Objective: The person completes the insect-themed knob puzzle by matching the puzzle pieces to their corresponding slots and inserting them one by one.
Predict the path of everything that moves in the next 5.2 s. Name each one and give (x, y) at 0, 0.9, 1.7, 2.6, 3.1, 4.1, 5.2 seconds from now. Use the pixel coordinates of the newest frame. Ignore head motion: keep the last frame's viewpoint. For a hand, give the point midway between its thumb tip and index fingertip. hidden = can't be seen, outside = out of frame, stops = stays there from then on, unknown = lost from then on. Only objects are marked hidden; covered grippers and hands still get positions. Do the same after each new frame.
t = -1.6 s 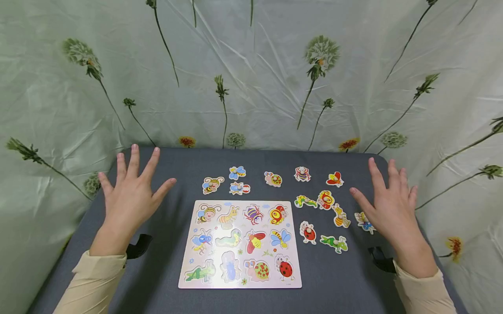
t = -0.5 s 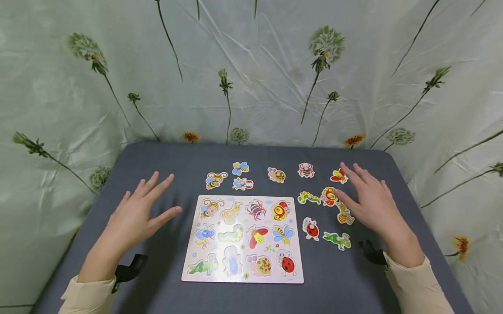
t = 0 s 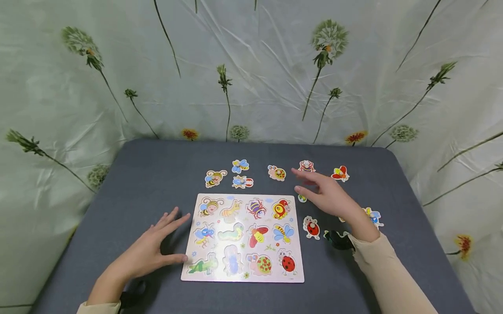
yellow bee puzzle piece with curly antennae: (215, 178) (215, 178) (215, 178) (213, 178) (212, 179) (212, 177) (217, 194)
left hand: (186, 237) (184, 253) unknown
right hand: (294, 181) (248, 178) (224, 177) (208, 178) (208, 179) (209, 178) (215, 196)

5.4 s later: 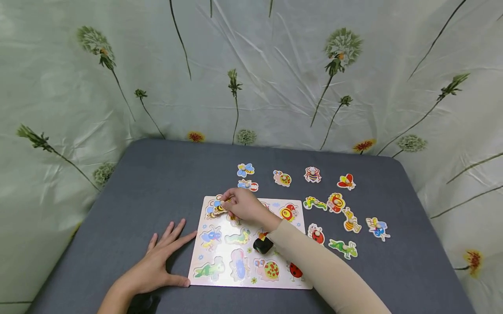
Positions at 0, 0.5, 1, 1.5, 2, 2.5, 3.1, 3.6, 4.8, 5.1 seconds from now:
right hand: (218, 205) (213, 210) (210, 212) (210, 212) (210, 213) (217, 208) (233, 203) (251, 204) (349, 209) (352, 214)

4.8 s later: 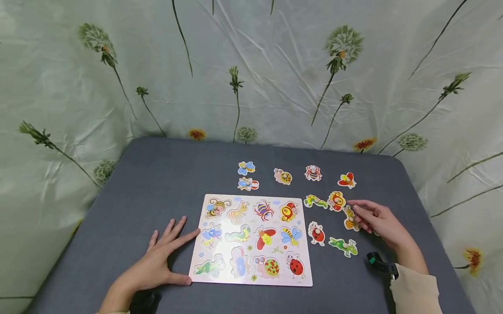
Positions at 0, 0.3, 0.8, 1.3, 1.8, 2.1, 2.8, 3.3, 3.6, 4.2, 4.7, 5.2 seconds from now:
right hand: (349, 208) (352, 212) (351, 216) (352, 217) (350, 220) (350, 220) (348, 222) (348, 223) (347, 222) stops

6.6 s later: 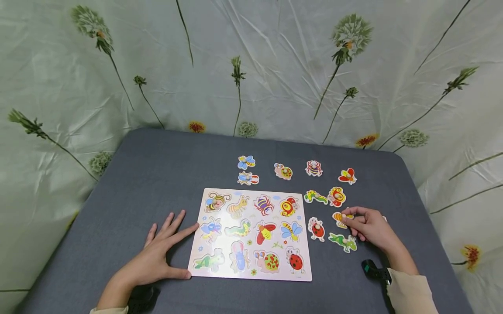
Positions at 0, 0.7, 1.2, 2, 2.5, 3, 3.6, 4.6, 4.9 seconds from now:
orange striped ant puzzle piece: (343, 218) (323, 210) (301, 206) (266, 205) (241, 209) (238, 208) stops
right hand: (341, 218) (322, 212) (299, 206) (262, 205) (240, 210) (234, 208) stops

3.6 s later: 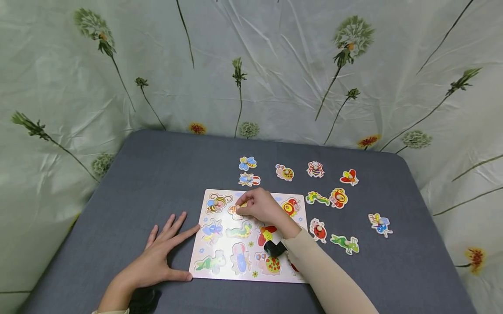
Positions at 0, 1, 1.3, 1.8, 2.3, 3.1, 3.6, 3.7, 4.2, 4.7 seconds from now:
right hand: (234, 212) (235, 211) (236, 209) (246, 195) (265, 184) (304, 166) (314, 167) stops

